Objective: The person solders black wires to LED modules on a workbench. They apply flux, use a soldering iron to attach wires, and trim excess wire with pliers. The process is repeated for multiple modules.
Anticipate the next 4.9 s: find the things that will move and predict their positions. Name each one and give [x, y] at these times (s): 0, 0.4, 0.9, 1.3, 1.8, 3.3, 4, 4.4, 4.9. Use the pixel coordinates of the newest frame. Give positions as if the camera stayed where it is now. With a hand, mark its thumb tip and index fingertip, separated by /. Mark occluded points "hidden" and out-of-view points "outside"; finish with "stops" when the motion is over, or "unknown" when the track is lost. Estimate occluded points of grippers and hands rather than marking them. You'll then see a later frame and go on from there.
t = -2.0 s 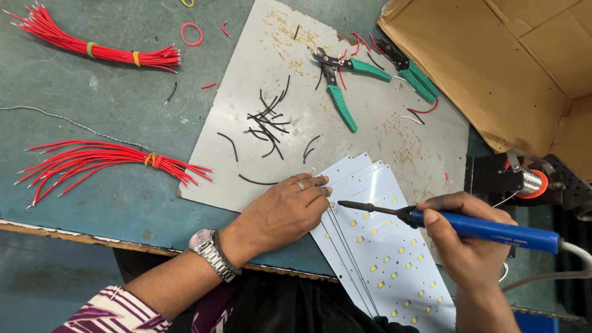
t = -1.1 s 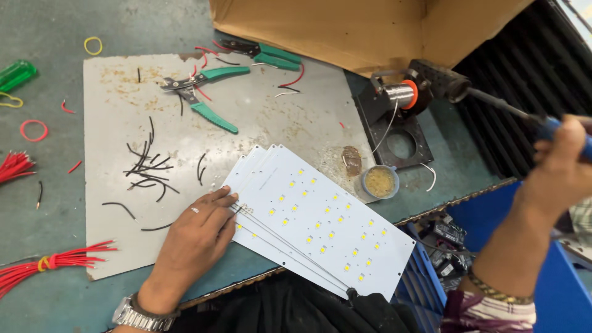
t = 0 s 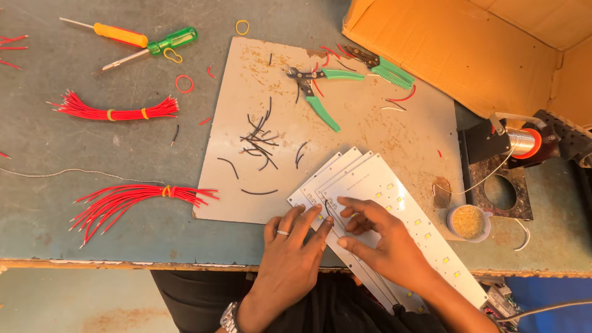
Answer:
left hand: [320, 246]/[327, 220] [322, 241]/[328, 219] [333, 223]/[330, 218] [330, 213]/[328, 198] [328, 213]/[326, 199] [322, 211]/[324, 201] [314, 207]/[315, 198] [331, 211]/[329, 203] [326, 208]/[327, 207]
right hand: [342, 241]/[340, 204] [338, 234]/[342, 225] [340, 226]/[341, 217] [355, 214]/[349, 206] [347, 217]/[341, 209] [343, 210]/[341, 202] [342, 211]/[340, 201] [343, 210]/[342, 202] [344, 204]/[344, 199]

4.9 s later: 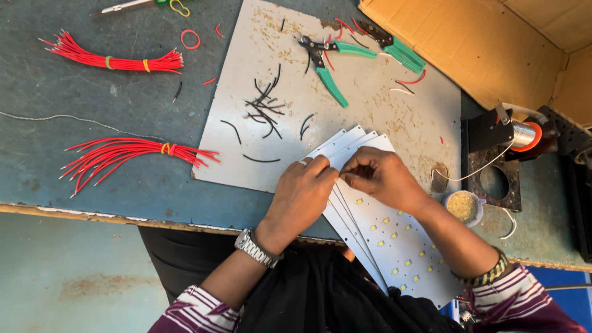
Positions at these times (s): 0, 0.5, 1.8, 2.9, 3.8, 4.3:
green-handled wire cutter: [328, 59] [328, 59] [391, 191] [375, 189] stops
short black wire: [340, 171] [344, 166] [336, 156] stops
right hand: [345, 179]/[346, 174] [329, 101]/[343, 32] [394, 212]/[370, 189] [376, 210]/[358, 196] [381, 208]/[362, 188] [379, 209]/[360, 189]

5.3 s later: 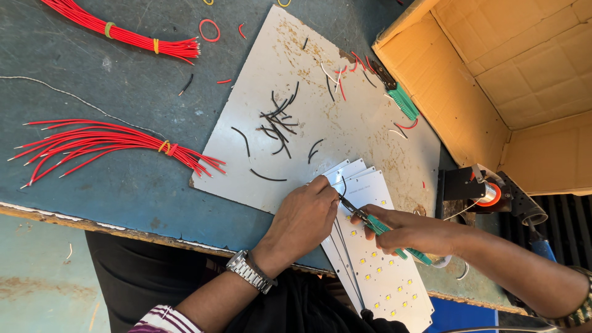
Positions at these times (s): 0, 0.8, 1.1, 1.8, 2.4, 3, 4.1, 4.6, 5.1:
green-handled wire cutter: [380, 227] [379, 228] [379, 228] [377, 228] [378, 234] [375, 235] [372, 235] [371, 237] [430, 208]
right hand: [382, 248]/[352, 226] [380, 251]/[351, 229] [377, 249]/[349, 227] [377, 251]/[349, 228] [378, 253]/[351, 230] [375, 254]/[350, 234] [372, 256]/[353, 227] [371, 257]/[357, 235] [400, 212]/[402, 189]

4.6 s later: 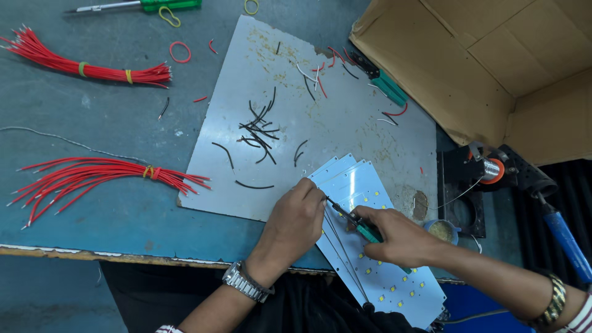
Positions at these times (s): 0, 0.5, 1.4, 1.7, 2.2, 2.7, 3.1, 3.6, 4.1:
green-handled wire cutter: [366, 231] [422, 195] [397, 130] stops
small blue flux cup: [441, 233] [441, 233] [441, 233] [441, 233] [441, 233] [441, 234] [441, 235] [443, 236] [376, 216]
left hand: [323, 204]/[324, 199] [320, 210]/[320, 211] [327, 207]/[326, 204] stops
right hand: [367, 252]/[353, 231] [393, 203]/[393, 179] [361, 210]/[361, 179] [344, 232]/[346, 193] [336, 223]/[343, 185] [422, 215]/[449, 182] [432, 254]/[477, 215] [430, 249]/[474, 223] [373, 237]/[411, 182]

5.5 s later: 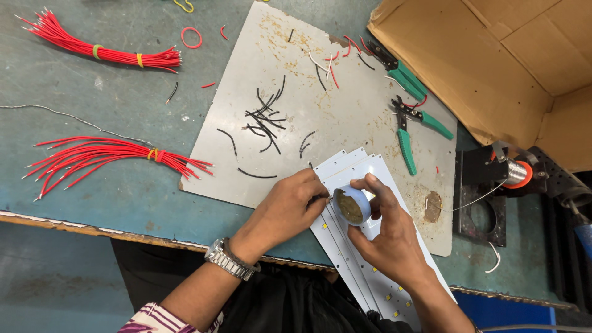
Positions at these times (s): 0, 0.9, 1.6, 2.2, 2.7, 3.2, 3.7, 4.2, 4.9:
blue soldering iron: [585, 209] [585, 209] [585, 209] [585, 209] [585, 209] outside [498, 266] [429, 215] [423, 211]
small blue flux cup: [352, 205] [419, 160] [413, 163] stops
left hand: [325, 200]/[327, 193] [325, 203]/[325, 198] [328, 202]/[326, 199] [326, 201]/[323, 199] [329, 201]/[327, 196] [331, 202]/[326, 198] [325, 202]/[320, 198] stops
right hand: [353, 226]/[372, 173] [404, 177]/[461, 132] [437, 207]/[507, 166] [488, 246]/[559, 224] [578, 274]/[584, 277] outside [467, 248]/[468, 242] [405, 202]/[406, 202] [399, 200]/[399, 199]

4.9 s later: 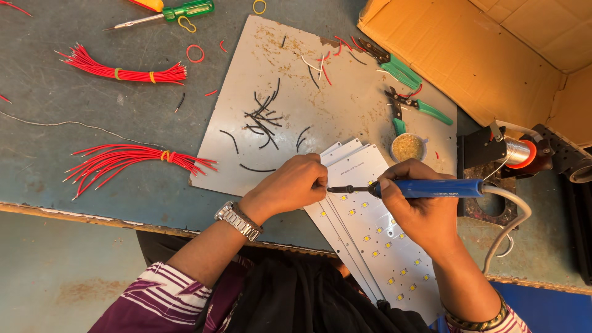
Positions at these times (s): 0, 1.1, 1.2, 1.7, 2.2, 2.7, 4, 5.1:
blue soldering iron: [407, 189] [426, 192] [424, 191] [413, 189] [414, 188] [417, 190] [411, 224] [389, 217]
stack of white LED boards: [375, 228] [375, 228] [375, 228] [375, 228] [375, 228] [375, 228] [379, 228] [370, 212]
left hand: [320, 189]/[316, 189] [323, 193]/[320, 177] [321, 191]/[319, 177] [323, 194]/[320, 180] [323, 193]/[319, 179] [324, 192]/[319, 180] [317, 183]/[324, 169] [300, 136]/[294, 126]
right hand: [385, 180]/[385, 180] [404, 182]/[405, 181] [401, 181]/[403, 180] [390, 180]/[393, 180] [393, 179]/[396, 179] [395, 181]/[397, 180] [372, 267]/[402, 227] [386, 245]/[378, 227]

